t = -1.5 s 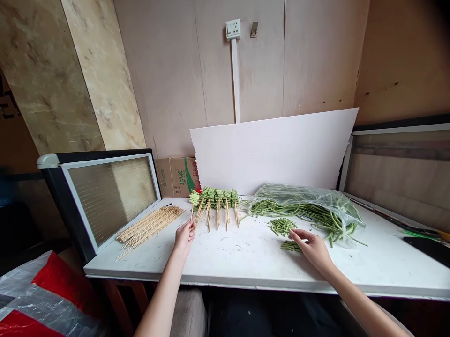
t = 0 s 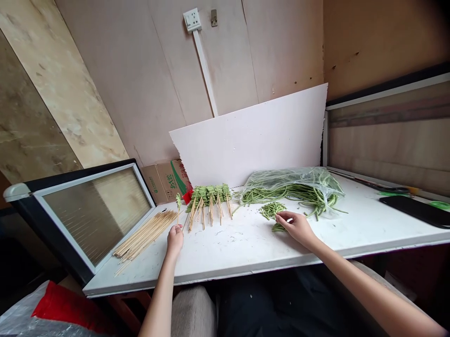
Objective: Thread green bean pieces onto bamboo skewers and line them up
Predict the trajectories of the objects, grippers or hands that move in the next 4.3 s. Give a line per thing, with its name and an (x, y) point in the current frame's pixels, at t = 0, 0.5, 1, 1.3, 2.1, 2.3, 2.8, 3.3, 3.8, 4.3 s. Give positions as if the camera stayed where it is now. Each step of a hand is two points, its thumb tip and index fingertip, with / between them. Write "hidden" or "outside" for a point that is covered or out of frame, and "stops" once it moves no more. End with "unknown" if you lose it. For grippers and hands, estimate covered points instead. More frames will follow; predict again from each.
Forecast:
bamboo skewer full of green bean pieces: (179, 207) (186, 196) (193, 197) (193, 197) (193, 200) (194, 198) (187, 211) stops
left hand: (182, 224)/(182, 227) (186, 211)/(185, 211) (195, 207)/(191, 206) (194, 207)/(190, 207) (193, 208)/(192, 211) (191, 208)/(189, 212) (154, 234)/(154, 232) (139, 256)/(139, 255) (136, 259)/(141, 257) (136, 261)/(139, 259)

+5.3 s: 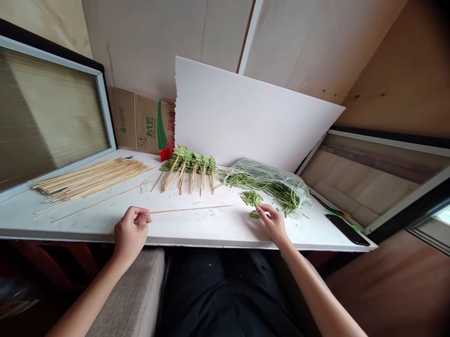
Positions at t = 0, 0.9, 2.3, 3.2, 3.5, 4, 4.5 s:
thin bamboo skewer: (184, 209) (192, 203) (213, 208) (215, 210) (217, 208) (222, 212) (221, 213)
cut green bean piece: hidden (240, 206) (260, 211) (258, 213) (262, 211) (267, 207) (265, 208)
left hand: (146, 212)/(147, 214) (154, 207)/(153, 209) (182, 208)/(181, 210) (182, 209)/(181, 211) (187, 209)/(186, 212) (193, 216)/(195, 220) (188, 218)/(194, 222)
right hand: (256, 208)/(254, 207) (243, 206)/(242, 209) (263, 212)/(257, 209) (261, 213)/(257, 212) (264, 210)/(260, 209) (269, 206)/(266, 207) (267, 207)/(265, 209)

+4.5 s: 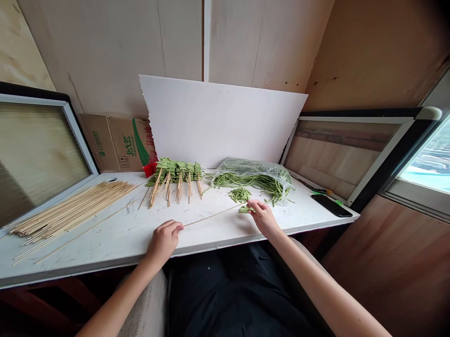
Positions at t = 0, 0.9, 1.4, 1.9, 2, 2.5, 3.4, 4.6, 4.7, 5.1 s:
thin bamboo skewer: (209, 216) (207, 220) (211, 222) (195, 208) (196, 208) (202, 209) (209, 217) stops
cut green bean piece: (247, 202) (236, 209) (229, 215) (212, 196) (213, 197) (217, 201) (222, 211) stops
right hand: (249, 200)/(248, 203) (237, 210)/(237, 215) (230, 216)/(230, 220) (246, 207)/(243, 203) (255, 205)/(251, 202) (257, 204)/(257, 206) (253, 202)/(248, 204) (252, 203)/(249, 204) stops

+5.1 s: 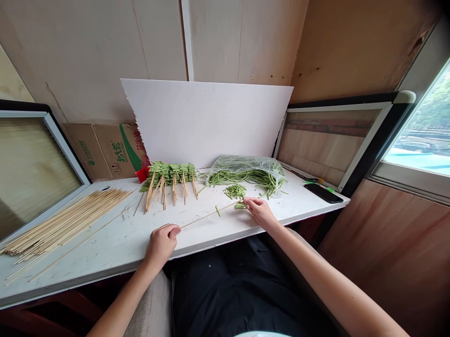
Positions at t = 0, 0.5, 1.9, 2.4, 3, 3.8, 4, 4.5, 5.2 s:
cut green bean piece: (244, 199) (243, 199) (226, 209) (219, 202) (221, 203) (220, 203) (220, 203) (221, 207) (222, 208)
right hand: (244, 199)/(244, 203) (243, 199)/(242, 200) (226, 212)/(227, 216) (232, 209)/(229, 204) (250, 201)/(245, 201) stops

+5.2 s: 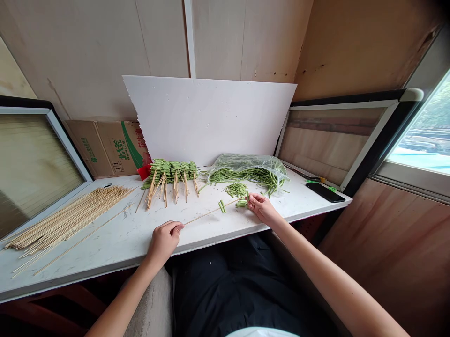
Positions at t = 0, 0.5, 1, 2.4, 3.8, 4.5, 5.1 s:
cut green bean piece: (247, 198) (248, 199) (246, 199) (223, 199) (223, 200) stops

